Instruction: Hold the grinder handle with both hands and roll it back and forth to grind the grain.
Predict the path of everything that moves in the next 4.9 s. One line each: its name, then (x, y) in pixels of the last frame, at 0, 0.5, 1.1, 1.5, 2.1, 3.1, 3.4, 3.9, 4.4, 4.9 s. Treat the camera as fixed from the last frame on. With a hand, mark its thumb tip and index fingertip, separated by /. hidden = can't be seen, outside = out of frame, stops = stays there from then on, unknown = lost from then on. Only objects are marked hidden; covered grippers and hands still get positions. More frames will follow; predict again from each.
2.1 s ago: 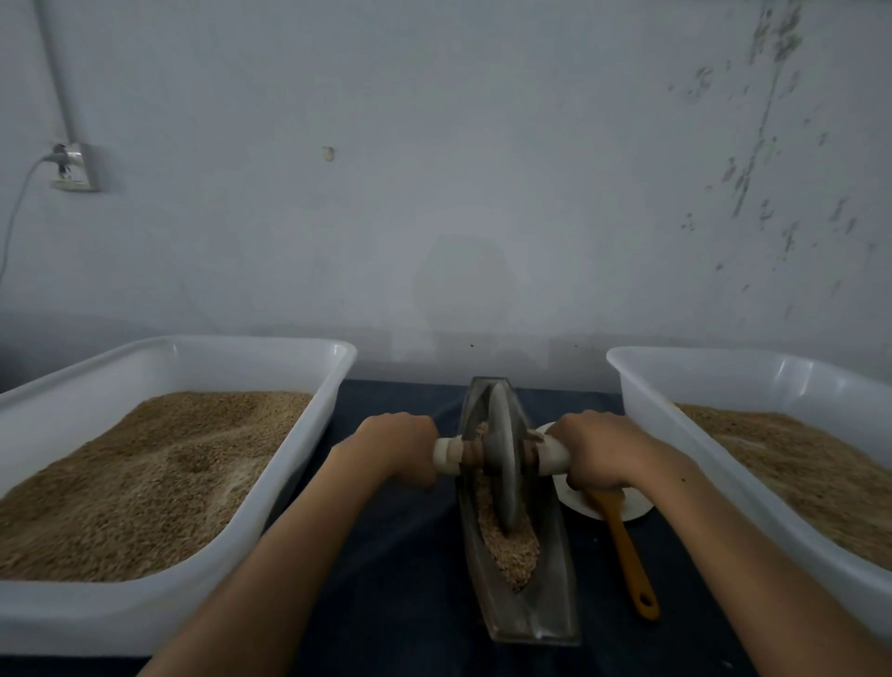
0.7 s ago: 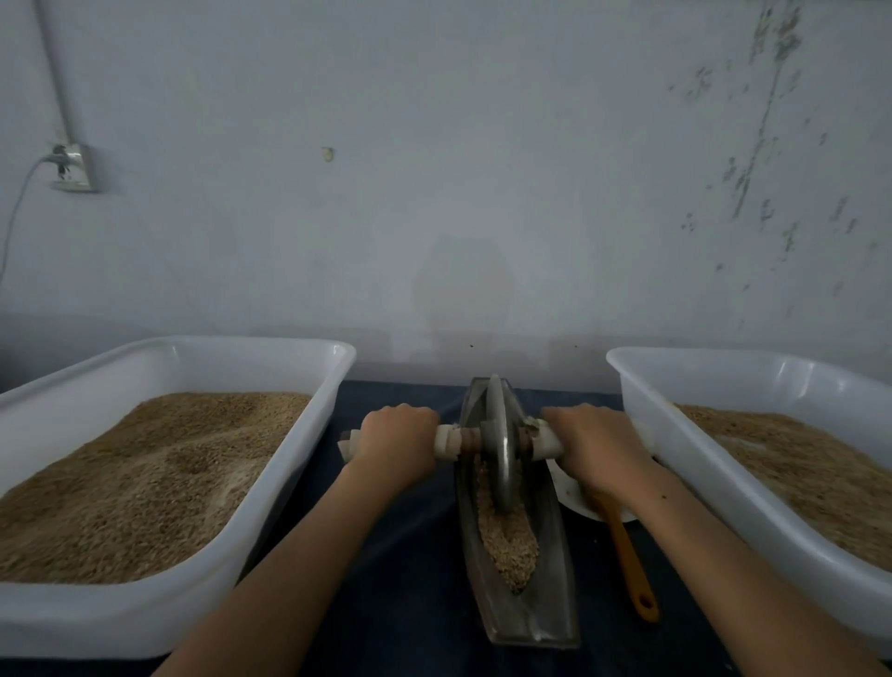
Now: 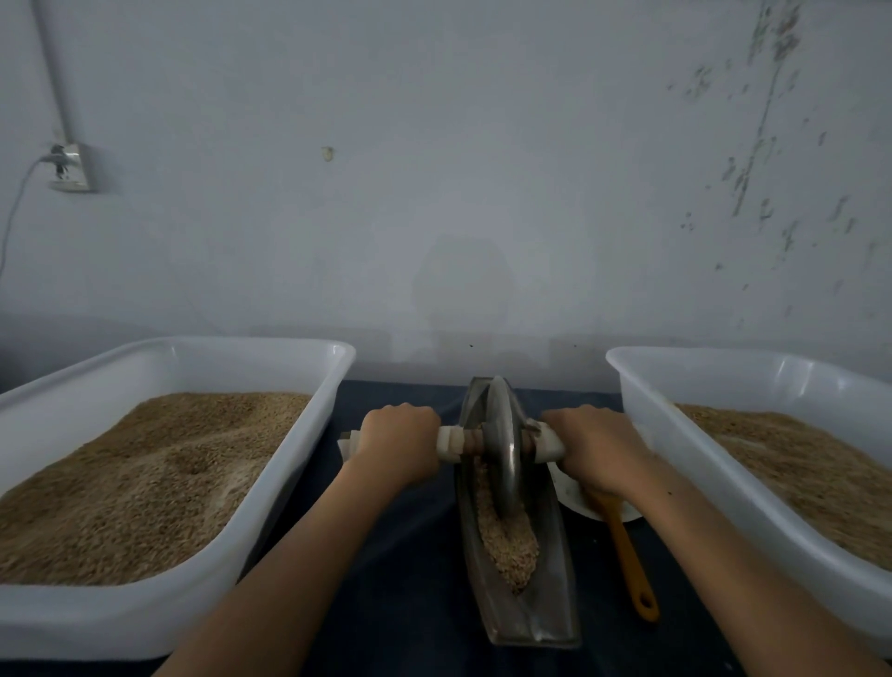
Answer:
left hand: (432, 444)/(429, 434) (424, 488)/(424, 472) (427, 472)/(427, 453) (428, 460)/(426, 445) (425, 482)/(423, 459) (428, 450)/(428, 438) (428, 456)/(428, 439) (430, 443)/(431, 430) (423, 487)/(426, 461) (427, 458)/(428, 442)
right hand: (557, 447)/(548, 445) (565, 484)/(547, 464) (565, 476)/(550, 456) (556, 447)/(547, 442) (564, 480)/(547, 454) (558, 440)/(547, 433) (561, 461)/(548, 448) (554, 442)/(548, 438) (568, 487)/(554, 459) (555, 440)/(545, 434)

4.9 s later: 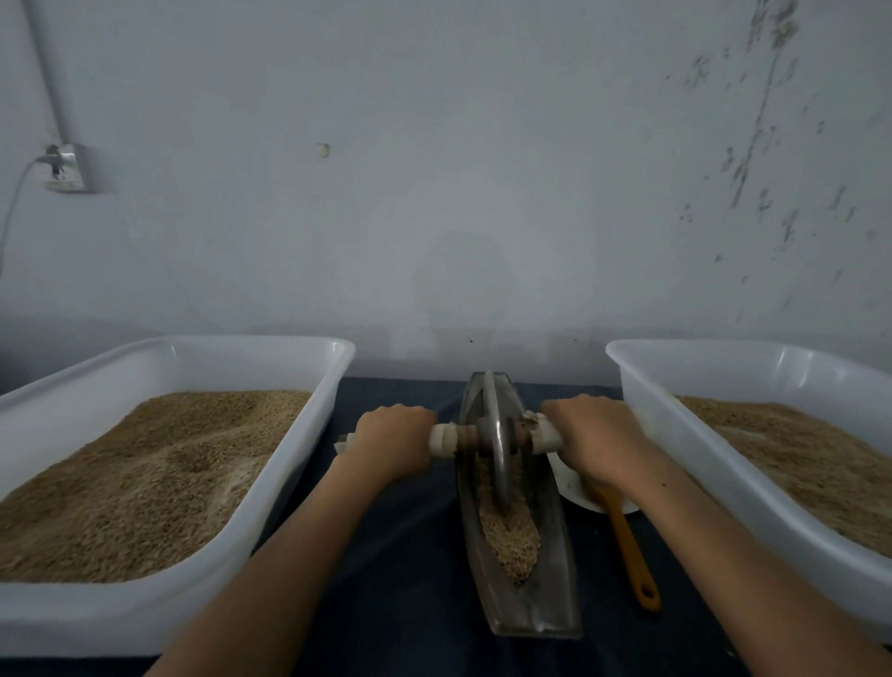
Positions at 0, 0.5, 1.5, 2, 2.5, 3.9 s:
left hand: (428, 453)/(429, 437) (428, 465)/(425, 447) (435, 434)/(432, 423) (426, 468)/(427, 451) (426, 473)/(427, 453) (428, 443)/(427, 430)
right hand: (555, 433)/(545, 427) (561, 453)/(548, 441) (559, 437)/(549, 435) (559, 451)/(544, 437) (562, 462)/(545, 441) (558, 438)/(546, 432)

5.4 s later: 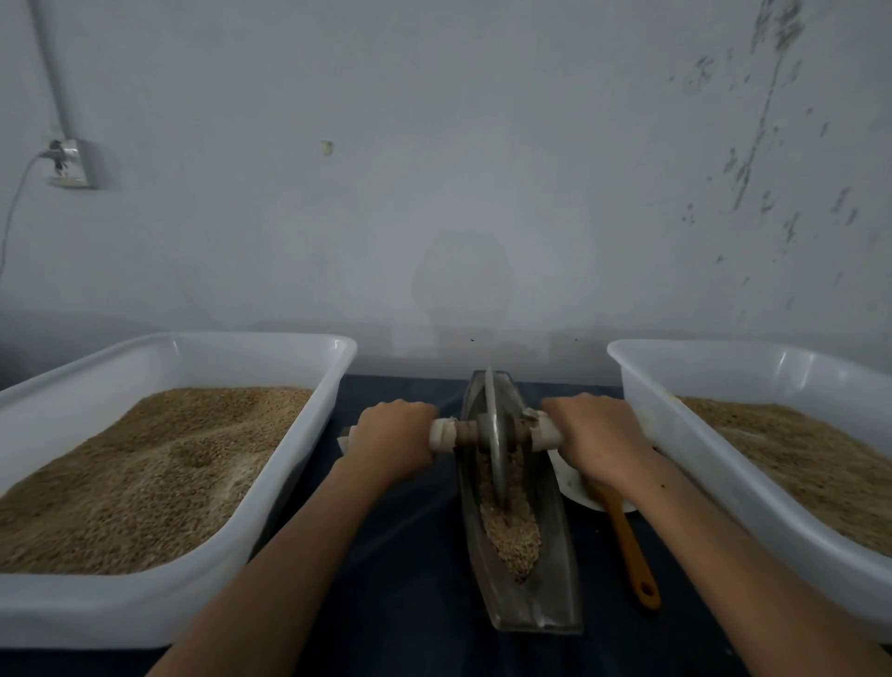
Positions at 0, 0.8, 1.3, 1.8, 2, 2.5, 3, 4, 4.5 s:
metal grinding wheel with white handles: (496, 433) (497, 432) (503, 446) (502, 445) (506, 450) (498, 437) (500, 433) (500, 431) (500, 441)
left hand: (433, 441)/(432, 433) (432, 439)/(430, 430) (427, 470)/(427, 451) (426, 469)/(427, 444) (427, 477)/(430, 450) (427, 457)/(428, 443) (431, 442)/(430, 430) (433, 438)/(430, 428) (426, 462)/(426, 443)
right hand: (558, 430)/(545, 424) (554, 430)/(544, 426) (567, 466)/(549, 449) (567, 463)/(552, 448) (573, 479)/(556, 460) (558, 441)/(548, 433) (559, 437)/(547, 429) (557, 428)/(549, 424) (563, 448)/(550, 440)

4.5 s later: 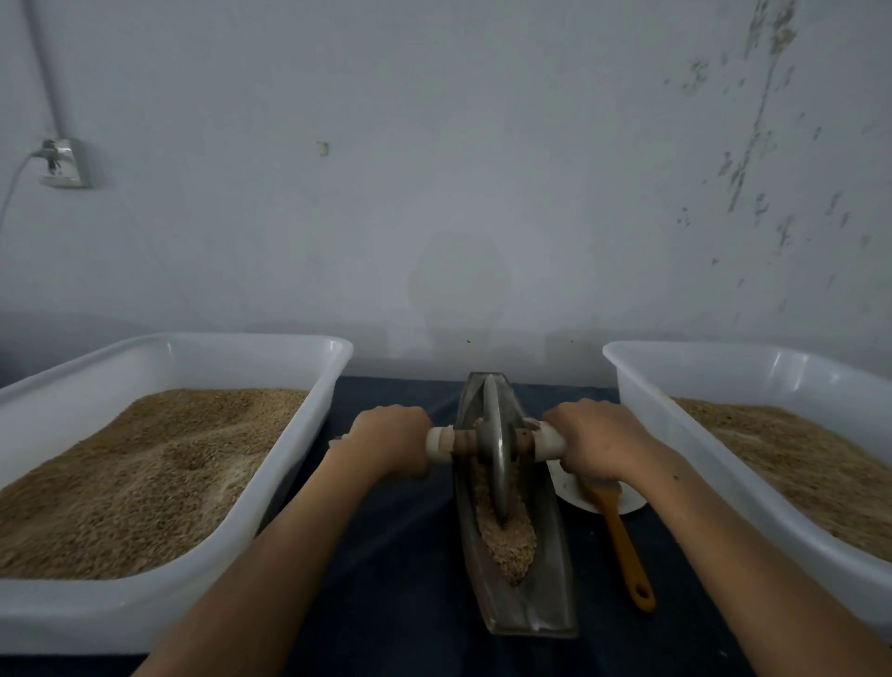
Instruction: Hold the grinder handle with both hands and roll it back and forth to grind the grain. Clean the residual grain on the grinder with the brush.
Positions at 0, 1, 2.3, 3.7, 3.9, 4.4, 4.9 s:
metal grinding wheel with white handles: (496, 442) (494, 429) (496, 444) (485, 408) (478, 372) (471, 358) (468, 359)
orange-handled brush: (616, 528) (616, 528) (616, 528) (605, 477) (594, 437) (558, 383) (529, 403)
left hand: (422, 464)/(422, 445) (432, 435)/(428, 424) (452, 477)/(432, 419) (435, 428)/(416, 431) (432, 392)/(414, 407) (431, 388)/(413, 395) (427, 384)/(409, 390)
right hand: (559, 450)/(545, 441) (549, 420)/(542, 417) (545, 458)/(542, 421) (593, 464)/(567, 464) (586, 441)/(559, 426) (549, 379)/(545, 380) (505, 406)/(495, 406)

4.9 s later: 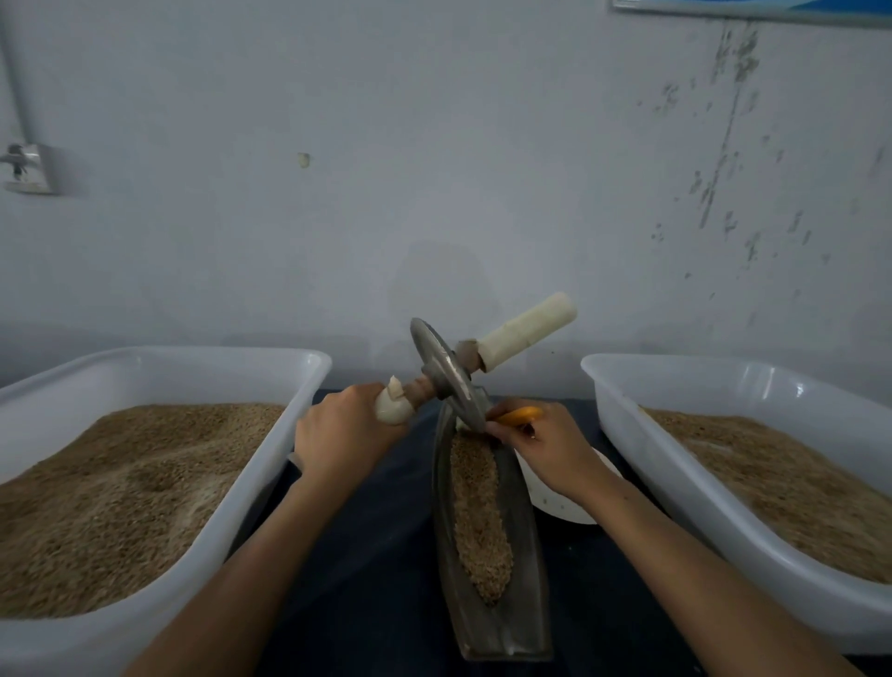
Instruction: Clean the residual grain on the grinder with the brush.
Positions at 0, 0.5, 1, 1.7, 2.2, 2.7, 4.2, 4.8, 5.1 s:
orange-handled brush: (507, 419) (501, 422) (492, 422) (501, 425) (535, 433) (508, 449) (515, 440) (518, 423) (507, 439)
right hand: (484, 422)/(474, 421) (493, 414)/(493, 425) (480, 414)/(492, 444) (490, 412)/(502, 446) (536, 391)/(532, 423) (491, 415)/(497, 446) (524, 396)/(516, 436) (513, 408)/(508, 417) (495, 430)/(507, 451)

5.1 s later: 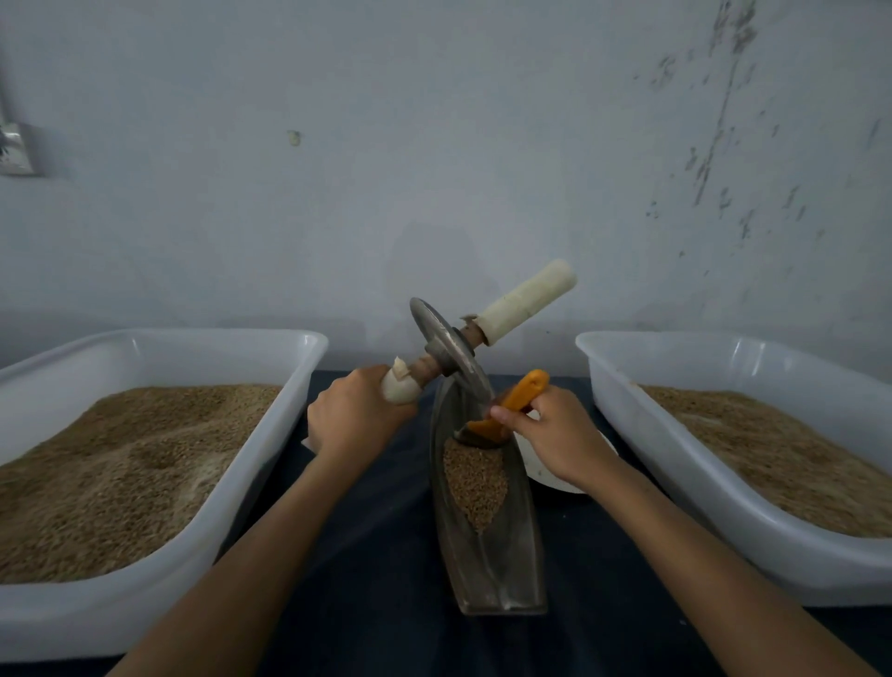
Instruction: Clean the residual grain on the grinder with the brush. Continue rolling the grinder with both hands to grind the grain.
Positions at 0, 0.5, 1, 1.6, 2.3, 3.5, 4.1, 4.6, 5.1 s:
metal grinding wheel with white handles: (452, 350) (444, 342) (450, 347) (462, 359) (472, 374) (481, 423) (473, 422) (473, 439) (475, 424)
orange-handled brush: (503, 412) (544, 380) (568, 376) (576, 467) (593, 504) (595, 512) stops
left hand: (410, 388)/(393, 386) (410, 386)/(393, 387) (410, 388)/(394, 385) (421, 389)/(404, 401) (435, 394)/(417, 405) (423, 435)/(410, 430) (418, 443)/(411, 430) (411, 468)/(412, 446) (422, 434)/(416, 421)
right hand: (491, 404)/(503, 424) (544, 361)/(537, 385) (577, 348)/(569, 383) (597, 494)/(568, 458) (609, 517)/(555, 465) (516, 432)/(515, 418) (525, 414)/(516, 405) (533, 443)/(518, 434) (519, 418)/(519, 417)

